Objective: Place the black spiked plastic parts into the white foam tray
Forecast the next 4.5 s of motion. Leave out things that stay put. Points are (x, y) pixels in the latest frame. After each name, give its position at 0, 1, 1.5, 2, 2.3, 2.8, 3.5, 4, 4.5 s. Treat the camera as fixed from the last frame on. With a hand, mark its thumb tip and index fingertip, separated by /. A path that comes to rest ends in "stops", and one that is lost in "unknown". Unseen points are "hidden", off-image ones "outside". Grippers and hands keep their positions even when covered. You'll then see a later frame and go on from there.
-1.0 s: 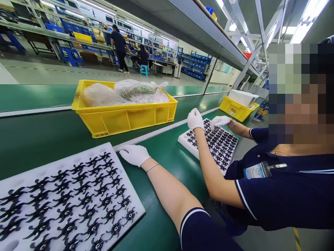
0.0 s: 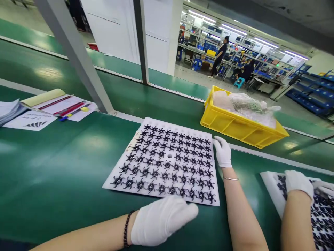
black spiked plastic part: hidden hidden hidden hidden hidden (176, 174) (166, 196) (165, 190) (169, 191)
black spiked plastic part: hidden hidden hidden hidden hidden (184, 172) (172, 198) (172, 195) (203, 166)

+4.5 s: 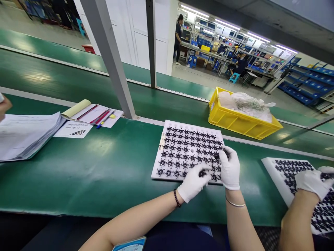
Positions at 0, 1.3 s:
left hand: (211, 177)/(213, 171) (210, 210)/(217, 208)
right hand: (218, 152)/(219, 147) (201, 152)/(199, 146)

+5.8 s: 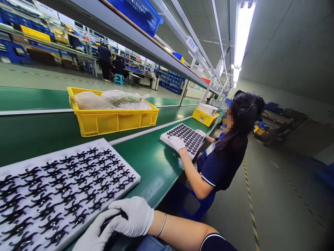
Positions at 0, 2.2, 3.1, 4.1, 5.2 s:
black spiked plastic part: (111, 220) (95, 208) (84, 206) (84, 205) (91, 214)
left hand: (116, 217)/(114, 217) (87, 207)/(98, 206) (70, 207)/(94, 217) (78, 207)/(81, 203) (80, 209)/(102, 210)
right hand: (102, 228)/(110, 219) (92, 214)/(74, 203) (76, 214)/(67, 207) (84, 204)/(75, 202) (88, 207)/(97, 209)

